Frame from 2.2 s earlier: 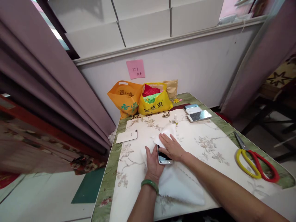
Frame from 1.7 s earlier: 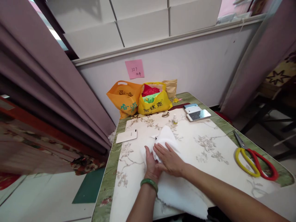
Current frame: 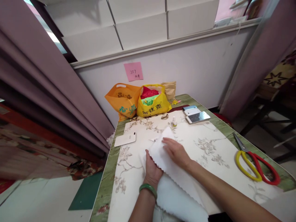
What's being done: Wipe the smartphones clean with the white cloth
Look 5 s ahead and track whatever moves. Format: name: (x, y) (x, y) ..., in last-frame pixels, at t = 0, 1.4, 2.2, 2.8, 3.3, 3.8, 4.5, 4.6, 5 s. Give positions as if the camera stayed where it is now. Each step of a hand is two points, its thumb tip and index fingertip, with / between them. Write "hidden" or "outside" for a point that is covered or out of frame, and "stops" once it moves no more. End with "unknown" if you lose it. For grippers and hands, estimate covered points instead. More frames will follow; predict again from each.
white smartphone with black screen: hidden (160, 157) (160, 158) (159, 161) (159, 159) (159, 156) (159, 155) (159, 155) (157, 143)
white cloth: (175, 178) (171, 168) (171, 167) (172, 165) (163, 149) (169, 162) (167, 169) (168, 170) (169, 176)
left hand: (150, 149)/(158, 144) (148, 148)/(157, 142) (148, 148)/(159, 142) (150, 149)/(157, 145) (147, 151)/(154, 149) (149, 147)/(159, 143) (147, 148)/(158, 142) (146, 148)/(158, 142) (147, 149)/(158, 146)
right hand: (165, 147)/(160, 141) (152, 147)/(154, 135) (152, 149)/(153, 136) (155, 156)/(154, 139) (152, 158)/(149, 143) (153, 148)/(154, 135) (152, 144)/(152, 133) (154, 143)/(155, 132) (159, 171)/(154, 151)

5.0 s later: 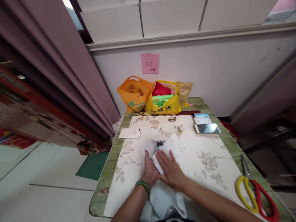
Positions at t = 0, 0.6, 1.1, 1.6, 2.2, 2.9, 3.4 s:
white smartphone with black screen: (160, 146) (161, 158) (158, 148) (158, 145) (158, 143) (160, 157) (159, 161)
white cloth: (166, 182) (167, 178) (165, 176) (165, 168) (167, 170) (167, 174) (165, 173)
right hand: (157, 174)/(156, 155) (159, 153)/(163, 139) (158, 178)/(154, 160) (160, 161)/(155, 155) (157, 159)/(154, 154) (164, 159)/(160, 153) (158, 152)/(155, 143)

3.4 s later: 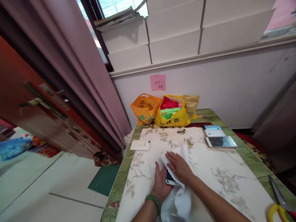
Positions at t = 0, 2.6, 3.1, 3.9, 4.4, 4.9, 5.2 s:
white smartphone with black screen: (170, 175) (170, 166) (170, 166) (171, 166) (169, 163) (170, 166) (170, 166)
right hand: (168, 165)/(165, 155) (175, 169)/(174, 157) (175, 170)/(174, 157) (177, 167)/(175, 156) (172, 178)/(166, 171) (172, 171)/(174, 157) (171, 183)/(166, 168)

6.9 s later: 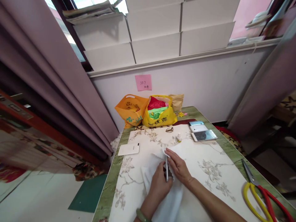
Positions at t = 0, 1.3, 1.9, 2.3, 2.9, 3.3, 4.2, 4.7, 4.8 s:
white smartphone with black screen: (166, 167) (159, 157) (161, 166) (159, 158) (164, 174) (163, 167) (162, 156) (154, 152) (154, 153)
white cloth: (171, 185) (168, 189) (169, 194) (168, 191) (168, 190) (169, 190) (169, 194) (168, 197) (168, 197)
left hand: (170, 177)/(169, 167) (151, 160)/(161, 158) (152, 160)/(164, 158) (150, 162)/(162, 159) (162, 164)/(166, 161) (162, 161)/(165, 160) (160, 154)/(161, 158) (151, 149)/(153, 150) (151, 150)/(153, 150)
right hand: (170, 160)/(166, 152) (156, 172)/(152, 158) (163, 175)/(161, 159) (155, 175)/(151, 161) (161, 153)/(159, 149) (167, 151)/(167, 146) (168, 154)/(169, 160) (166, 161)/(163, 165) (166, 160)/(162, 162)

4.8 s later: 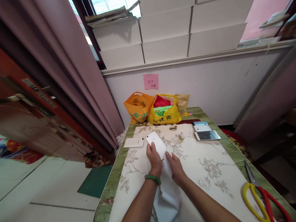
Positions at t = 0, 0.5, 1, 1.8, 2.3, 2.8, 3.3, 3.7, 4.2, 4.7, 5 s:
white smartphone with black screen: (156, 146) (162, 160) (165, 155) (162, 150) (167, 157) (163, 158) (163, 160) (160, 161) (161, 161) (161, 162) (162, 153)
white cloth: (167, 184) (169, 185) (169, 184) (169, 186) (171, 186) (170, 190) (178, 173) (165, 183) stops
left hand: (154, 142)/(156, 143) (159, 150)/(157, 148) (167, 149)/(166, 152) (162, 145)/(161, 149) (161, 159)/(169, 157) (157, 153)/(162, 152) (159, 156)/(163, 153) (155, 155)/(162, 154) (153, 154)/(164, 154) (152, 154)/(163, 153) (154, 155)/(166, 155)
right hand: (167, 152)/(163, 154) (173, 149)/(170, 150) (174, 148)/(170, 150) (169, 157)/(166, 160) (176, 152)/(169, 156) (171, 160)/(170, 160) (197, 151)/(198, 158) (164, 178)/(159, 164) (164, 179)/(161, 163) (168, 166)/(165, 156) (166, 182)/(158, 173)

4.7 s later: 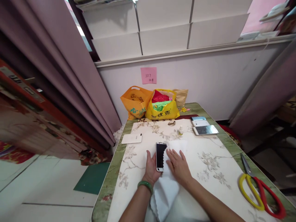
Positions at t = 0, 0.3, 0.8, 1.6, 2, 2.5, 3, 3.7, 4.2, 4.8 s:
white smartphone with black screen: (161, 157) (161, 148) (160, 148) (164, 159) (162, 156) (162, 163) (160, 159) (157, 154) stops
white cloth: (168, 179) (167, 178) (167, 177) (169, 182) (168, 183) (169, 182) (168, 184) (169, 181) (174, 178) (184, 179)
left hand: (152, 150)/(162, 149) (153, 150)/(165, 150) (153, 151)/(164, 151) (157, 151)/(169, 151) (153, 150)/(163, 149) (156, 151)/(167, 149) (157, 152)/(168, 151) (153, 152)/(160, 146) stops
right hand: (168, 161)/(165, 151) (166, 177)/(158, 168) (166, 181)/(157, 173) (167, 168)/(163, 159) (167, 168)/(164, 162) (168, 164)/(168, 150) (166, 167)/(165, 153) (171, 166)/(167, 160) (197, 161)/(199, 152) (219, 162)/(217, 167)

